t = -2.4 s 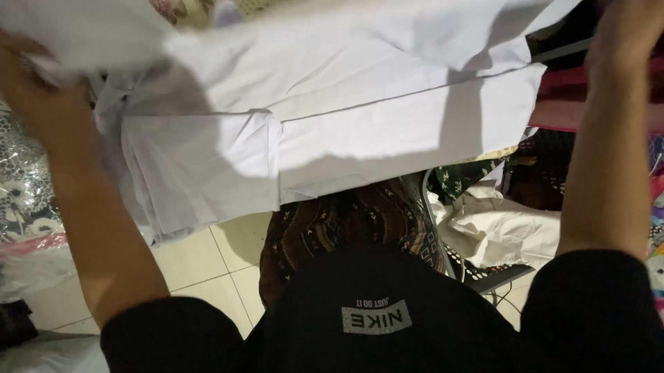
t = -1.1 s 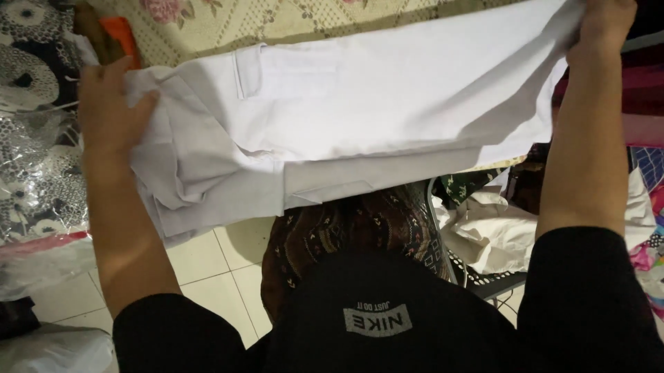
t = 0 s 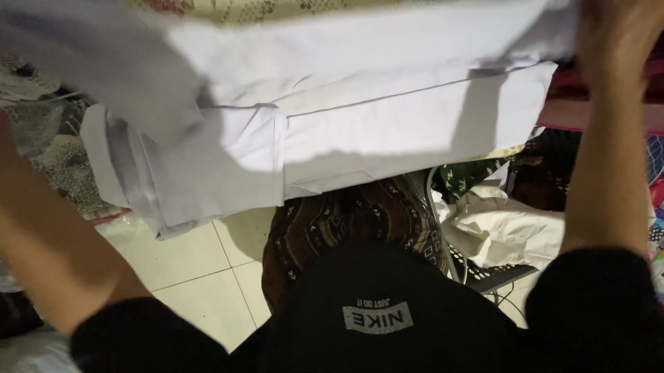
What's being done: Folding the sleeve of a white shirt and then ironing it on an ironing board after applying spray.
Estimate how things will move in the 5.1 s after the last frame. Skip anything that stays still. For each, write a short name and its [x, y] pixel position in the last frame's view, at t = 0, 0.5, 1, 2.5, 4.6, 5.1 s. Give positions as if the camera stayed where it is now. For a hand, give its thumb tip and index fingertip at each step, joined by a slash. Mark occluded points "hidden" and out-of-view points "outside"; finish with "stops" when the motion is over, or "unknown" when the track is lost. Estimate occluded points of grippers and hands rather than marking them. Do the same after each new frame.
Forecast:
white shirt: [316, 109] [322, 110] [328, 112] [322, 116] [309, 118] [307, 121]

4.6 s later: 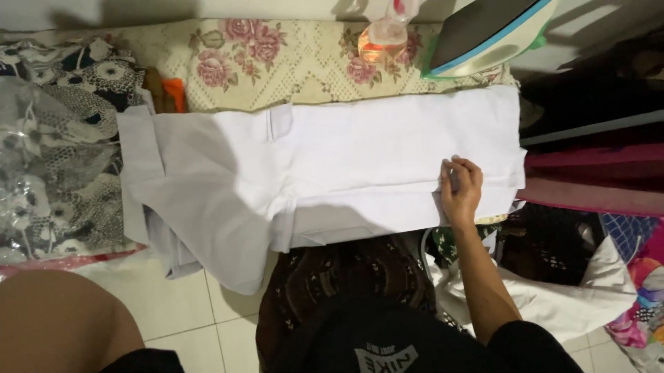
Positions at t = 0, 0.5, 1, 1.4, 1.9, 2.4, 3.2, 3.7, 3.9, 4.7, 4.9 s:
white shirt: [322, 174] [320, 177] [320, 177] [332, 176] [331, 176] [342, 180] [336, 184] [337, 184] [334, 181] [336, 153] [337, 152]
right hand: [443, 171]/[447, 163] [443, 173]/[445, 166] [503, 156]/[500, 147] [503, 145]/[525, 137] [486, 197]/[489, 184] [527, 197]/[512, 187] [526, 213]/[509, 201] [479, 127]/[469, 104] [494, 122]/[490, 111] [468, 191]/[476, 175] [395, 201]/[397, 188]

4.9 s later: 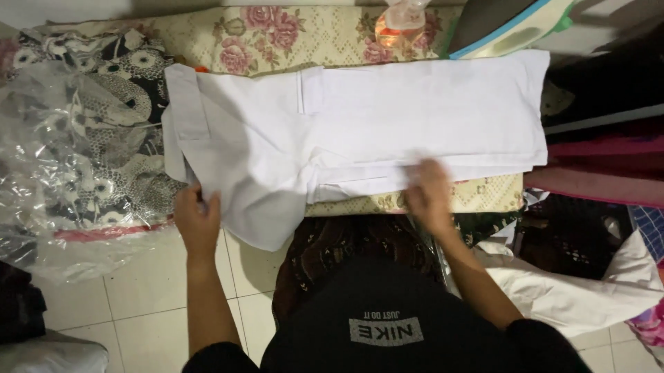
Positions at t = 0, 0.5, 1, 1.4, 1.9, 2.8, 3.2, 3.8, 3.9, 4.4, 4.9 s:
left hand: [219, 193]/[202, 189] [264, 204]/[252, 190] [224, 224]/[225, 225] [195, 152]/[171, 138] [217, 112]/[194, 92] [210, 172]/[187, 152] [216, 197]/[221, 174] [186, 138]/[180, 134] [183, 122]/[174, 119] [219, 186]/[220, 182] [220, 228]/[222, 225]
right hand: [408, 183]/[410, 169] [289, 217]/[289, 209] [289, 211]/[294, 205] [315, 119]/[316, 112] [312, 129]/[314, 104] [378, 149]/[374, 134] [510, 158]/[506, 145] [512, 125]/[506, 147] [540, 119]/[533, 135] [544, 125]/[539, 120] [545, 147]/[535, 168]

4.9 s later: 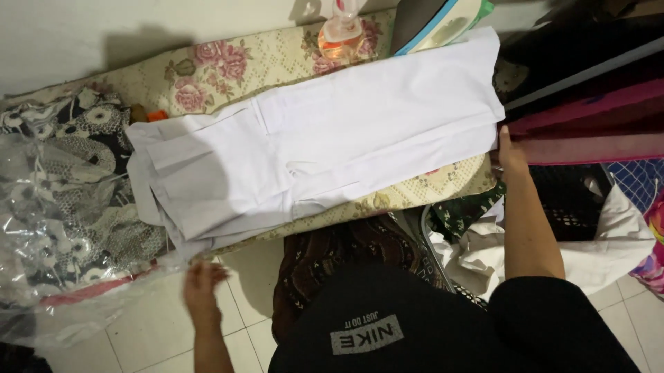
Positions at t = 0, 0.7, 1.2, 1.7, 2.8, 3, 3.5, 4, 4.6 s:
white shirt: [316, 143] [362, 148] [346, 162] [338, 159] [330, 147] stops
left hand: [206, 265]/[208, 261] [205, 235]/[204, 236] [218, 268]/[195, 273] [182, 137]/[173, 135] [116, 163]/[114, 158] [183, 163]/[177, 147] [213, 134]/[194, 115] [191, 160]/[160, 139] [227, 225]/[225, 208]
right hand: [505, 126]/[503, 146] [546, 121]/[587, 109] [526, 124]/[579, 108] [328, 212]/[322, 183] [291, 140]/[286, 124] [286, 135]/[275, 117] [295, 138]/[284, 130] [266, 195]/[251, 152] [252, 129]/[246, 117]

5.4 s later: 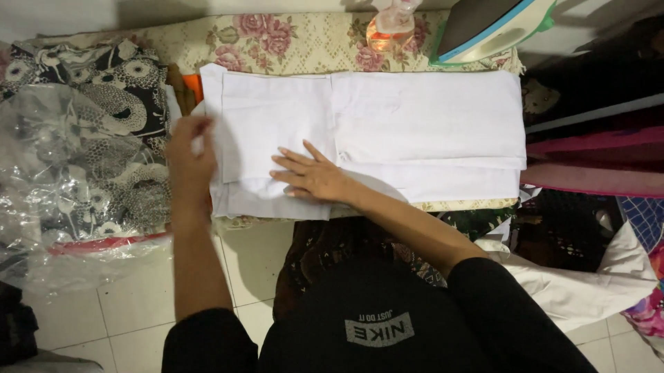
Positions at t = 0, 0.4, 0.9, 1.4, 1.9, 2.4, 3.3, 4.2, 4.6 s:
white shirt: [363, 141] [363, 141] [359, 140] [330, 142] stops
clear spray bottle with pink nozzle: [392, 27] [392, 27] [392, 27] [392, 27] [392, 27] [392, 27] [390, 159] [349, 229] [389, 227]
left hand: [211, 137]/[215, 123] [264, 94]/[256, 71] [234, 67]/[219, 70] [235, 99]/[227, 65] [336, 140]/[331, 107] [369, 136]/[359, 101] [325, 125]/[318, 109] [284, 157]/[274, 131] [298, 146]/[271, 119]
right hand: [283, 197]/[268, 176] [370, 181]/[375, 144] [340, 201]/[335, 180] [338, 200]/[323, 172] [451, 115]/[453, 95] [513, 37]/[568, 10] [388, 132]/[376, 110] [301, 227]/[294, 209] [351, 211]/[346, 191]

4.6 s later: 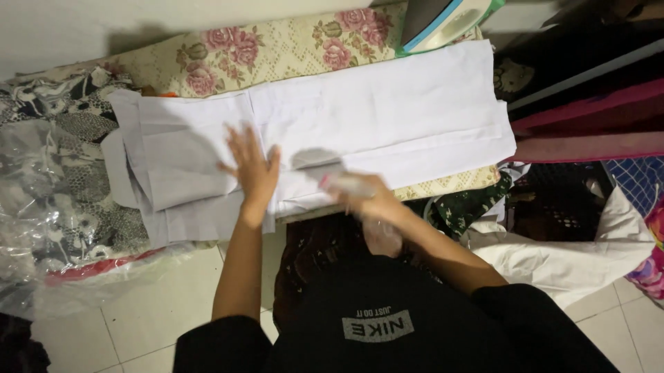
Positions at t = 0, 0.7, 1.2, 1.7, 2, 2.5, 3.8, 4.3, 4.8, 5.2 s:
clear spray bottle with pink nozzle: [373, 218] [447, 213] [477, 170] [521, 182] [521, 212] [440, 228] [474, 149] [521, 195] [490, 209] [439, 177]
left hand: [278, 150]/[248, 127] [306, 148]/[289, 122] stops
right hand: [330, 205]/[324, 187] [416, 177]/[423, 162] [467, 115]/[482, 111] [534, 129]/[542, 117] [524, 162]/[529, 153] [407, 198]/[414, 184] [474, 98]/[488, 88] [527, 143]/[527, 139] [482, 156]/[488, 152] [419, 131]/[429, 115]

